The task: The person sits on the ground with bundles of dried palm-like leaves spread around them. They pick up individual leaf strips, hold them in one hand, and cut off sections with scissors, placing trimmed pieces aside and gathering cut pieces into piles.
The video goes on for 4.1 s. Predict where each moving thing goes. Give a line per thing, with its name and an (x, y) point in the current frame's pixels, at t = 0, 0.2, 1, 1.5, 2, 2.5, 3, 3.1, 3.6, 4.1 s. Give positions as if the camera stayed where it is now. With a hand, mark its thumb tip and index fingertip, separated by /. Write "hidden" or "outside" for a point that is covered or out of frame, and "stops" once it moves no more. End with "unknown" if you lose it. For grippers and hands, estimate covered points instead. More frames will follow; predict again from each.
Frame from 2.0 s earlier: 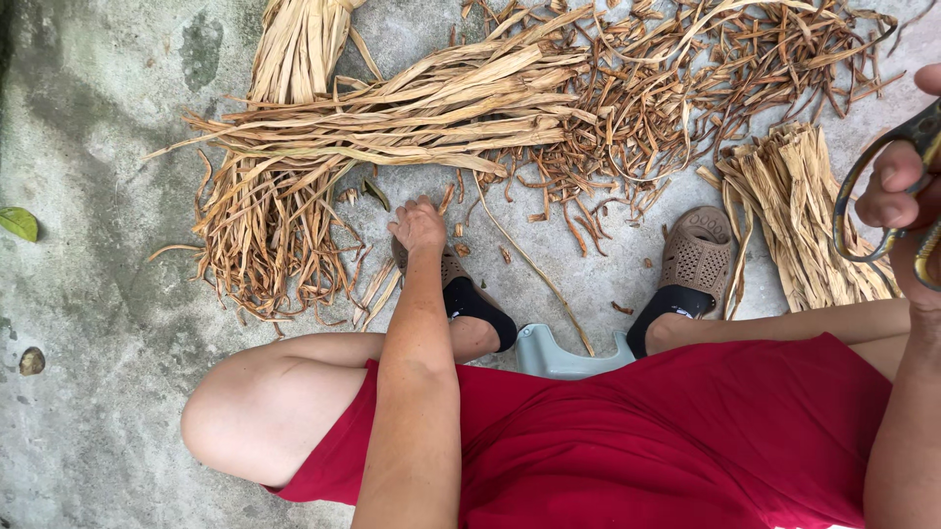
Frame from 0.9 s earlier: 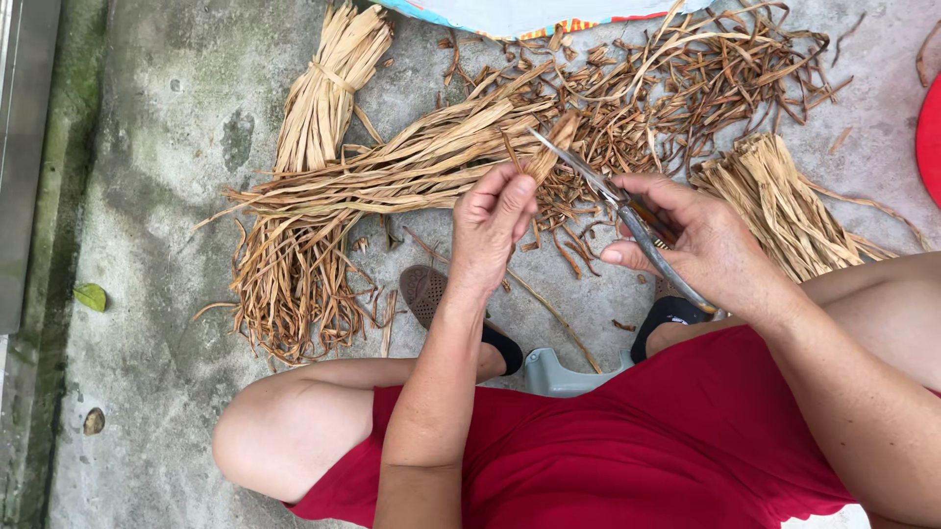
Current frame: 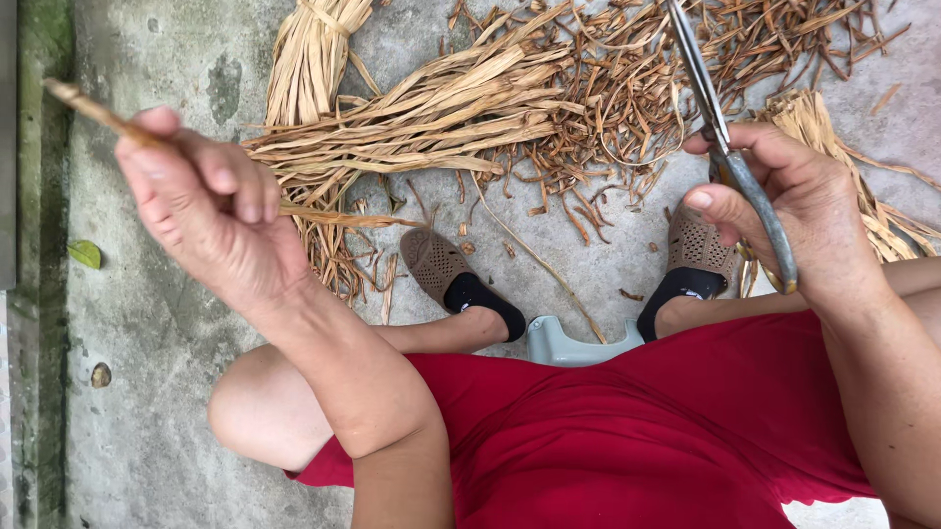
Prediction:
large metal scissors: (725, 151) (644, 203) (574, 172) (651, 133) (676, 151) (694, 158) (650, 117) (645, 102) (640, 125) (596, 220)
handful of dried leaf strips: (191, 159) (159, 200) (295, 327) (597, 199) (542, 135) (462, 149) (455, 178) (474, 172) (522, 133) (499, 127)
single long dried leaf strip: (541, 263) (541, 263) (541, 263) (541, 263) (541, 263) (541, 263) (541, 263) (549, 231) (576, 149) (552, 208)
left hand: (138, 156)/(181, 126) (18, 224)/(49, 175) outside (595, 163)/(591, 120) (579, 146)/(569, 147) (481, 177)/(469, 176) (484, 164)/(481, 169) (503, 161)/(501, 158) (554, 112)/(564, 114) (514, 93)/(488, 49)
right hand: (689, 201)/(692, 149) (617, 244)/(625, 180) (578, 193)/(550, 182) (619, 179)/(606, 144) (649, 186)/(638, 163) (661, 176)/(658, 169) (625, 140)/(618, 132) (619, 127)/(614, 117) (605, 160)/(620, 118) (579, 253)/(576, 213)

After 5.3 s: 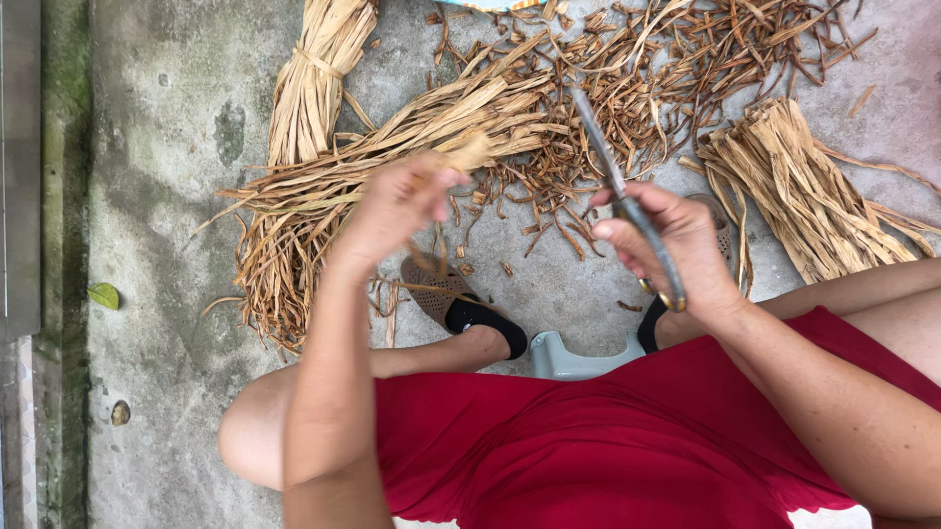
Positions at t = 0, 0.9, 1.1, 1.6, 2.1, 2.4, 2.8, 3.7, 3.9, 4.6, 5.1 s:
large metal scissors: (623, 198) (568, 68) (560, 55) (597, 61) outside outside outside outside outside (591, 55) (609, 12)
handful of dried leaf strips: (441, 176) (424, 106) (430, 97) (411, 55) (514, 127) (530, 92) (405, 15) (452, 44) (515, 60) (447, 37) (446, 52)
loose sheaf of long dried leaves: (397, 147) (397, 147) (397, 147) (383, 119) (383, 106) stops
left hand: (453, 174)/(460, 177) (432, 118)/(422, 88) (432, 108)/(427, 87) (429, 72)/(420, 54) (523, 151)/(518, 111) (543, 133)/(539, 68) (427, 40)/(425, 13) (475, 76)/(472, 61) (525, 86)/(527, 59) (465, 62)/(458, 20) (461, 74)/(459, 46)
right hand: (599, 231)/(596, 205) (543, 94)/(541, 83) (538, 82)/(534, 72) (559, 111)/(569, 68) (561, 90)/outside (540, 83)/outside (558, 52)/outside (553, 78)/outside (578, 44)/outside (561, 115)/(575, 29) (569, 86)/(578, 14)

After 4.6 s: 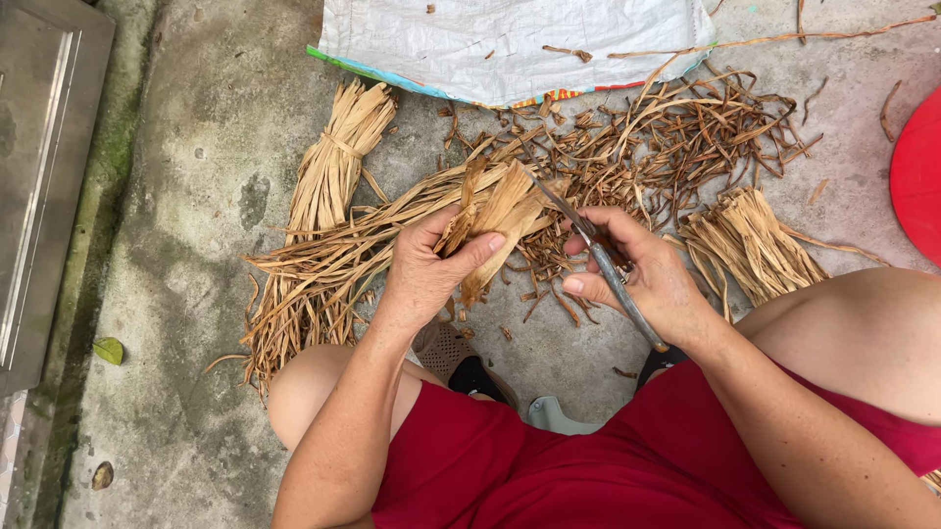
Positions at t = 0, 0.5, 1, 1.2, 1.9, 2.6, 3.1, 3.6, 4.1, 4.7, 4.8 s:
large metal scissors: (591, 242) (603, 216) (659, 168) (639, 176) (623, 194) (576, 253) (655, 206) (612, 118) (590, 69) (621, 131) (619, 141)
handful of dried leaf strips: (485, 223) (483, 230) (557, 257) (567, 270) (547, 271) (501, 252) (174, 217) (355, 187) (402, 194) (440, 192) (468, 211)
loose sheaf of long dried leaves: (385, 229) (385, 229) (385, 229) (385, 229) (385, 229) (385, 229) (385, 229) (385, 229) (408, 116) (437, 190) (437, 207)
left hand: (498, 242)/(493, 210) (495, 248)/(492, 224) (559, 274)/(563, 264) (571, 290)/(566, 287) (562, 263)/(579, 260) (535, 264)/(531, 251) (177, 160)/(170, 158) (376, 169)/(366, 167) (406, 204)/(409, 185) (458, 194)/(444, 180) (480, 223)/(459, 185)
right hand: (570, 284)/(578, 220) (575, 264)/(580, 210) (598, 231)/(624, 172) (597, 235)/(612, 178) (587, 248)/(599, 189) (567, 297)/(572, 241) (624, 241)/(625, 204) (586, 155)/(590, 125) (568, 103)/(573, 80) (597, 166)/(601, 136) (596, 176)/(599, 145)

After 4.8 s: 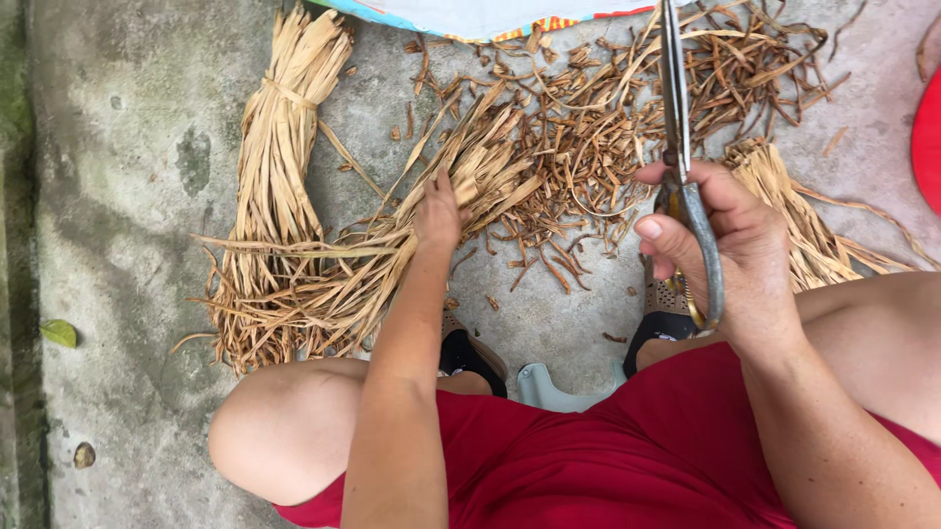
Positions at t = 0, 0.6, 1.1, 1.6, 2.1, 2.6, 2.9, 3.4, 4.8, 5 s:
large metal scissors: (681, 173) (754, 254) (743, 325) (764, 292) (761, 250) (650, 311) (642, 301) (642, 296) (637, 284) (675, 261)
handful of dried leaf strips: (453, 198) (441, 209) (531, 403) (560, 375) (560, 326) (473, 297) (481, 302) (457, 299) (457, 285) (514, 312)
loose sheaf of long dried leaves: (419, 228) (445, 270) (436, 324) stops
left hand: (468, 213)/(441, 167) (461, 232)/(446, 195) (553, 430)/(561, 372) (576, 374)/(580, 336) (584, 341)/(583, 309) (496, 297)/(495, 284) (506, 309)/(509, 292) (491, 302)/(491, 287) (496, 294)/(488, 280) (541, 320)/(535, 304)
right hand: (645, 224)/(648, 173) (710, 309)/(710, 251) (665, 415)/(697, 307) (671, 367)/(709, 283) (681, 324)/(709, 239) (620, 371)/(631, 267) (621, 358)/(618, 277) (621, 360)/(618, 288) (609, 341)/(609, 292) (615, 324)/(630, 256)

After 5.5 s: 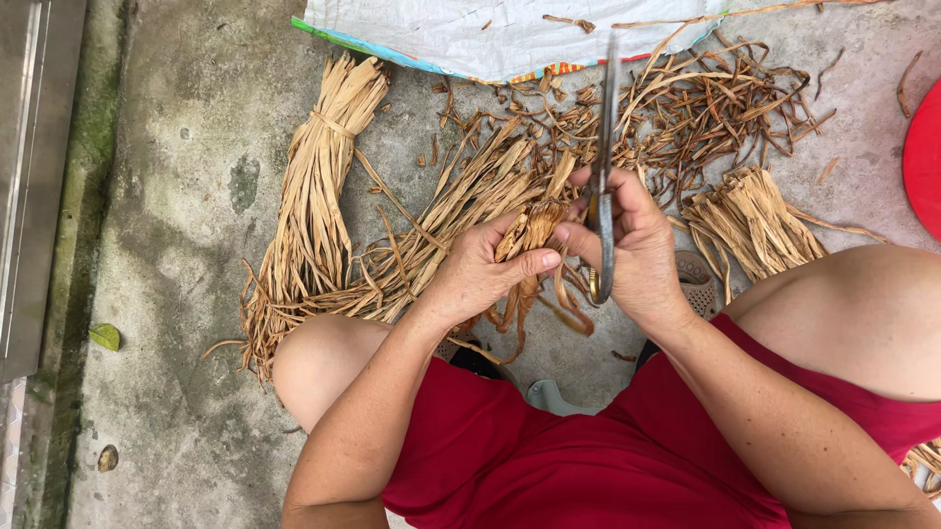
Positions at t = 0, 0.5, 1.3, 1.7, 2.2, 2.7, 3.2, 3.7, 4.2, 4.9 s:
large metal scissors: (603, 176) (616, 171) (654, 149) (641, 149) (629, 163) (658, 169) (635, 180) (684, 164) (642, 172) (609, 193)
handful of dried leaf strips: (532, 238) (539, 240) (544, 245) (535, 241) (521, 244) (522, 238) (550, 251) (524, 245) (526, 244) (521, 238)
left hand: (555, 258)/(550, 240) (559, 258)/(551, 242) (555, 247)/(555, 226) (545, 238)/(540, 222) (555, 265)/(546, 225) (545, 241)/(547, 217) (573, 265)/(568, 234) (544, 248)/(536, 232) (548, 247)/(539, 234) (542, 239)/(540, 227)
right hand: (560, 230)/(578, 175) (558, 233)/(585, 176) (586, 207)/(614, 147) (579, 214)/(603, 152) (571, 221)/(593, 166) (588, 217)/(628, 156) (585, 227)/(608, 176) (610, 213)/(638, 157) (586, 228)/(610, 175) (565, 231)/(588, 182)

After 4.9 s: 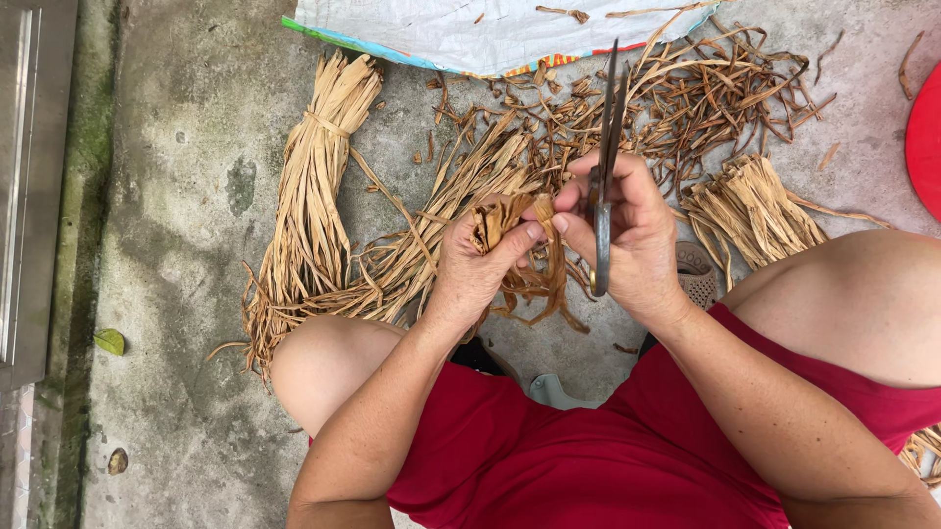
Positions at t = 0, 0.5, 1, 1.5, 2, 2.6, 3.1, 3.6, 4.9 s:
large metal scissors: (601, 179) (582, 190) (591, 189) (631, 168) (562, 235) (577, 212) (558, 244) (558, 225) hidden
handful of dried leaf strips: (515, 228) (512, 235) (516, 238) (511, 222) (460, 220) (462, 227) (489, 238) (499, 224) outside
left hand: (536, 229)/(533, 217) (533, 235)/(523, 221) (531, 238)/(521, 231) (529, 223)/(525, 208) (478, 215)/(476, 202) (490, 229)/(483, 203) (528, 247)/(520, 225) (527, 214)/(523, 188) (625, 368)/(629, 317)
right hand: (558, 219)/(580, 169) (547, 229)/(558, 185) (549, 234)/(564, 190) (570, 212)/(596, 169) (545, 283)/(547, 219) (554, 254)/(555, 215) (548, 283)/(559, 217) (531, 283)/(545, 211) outside

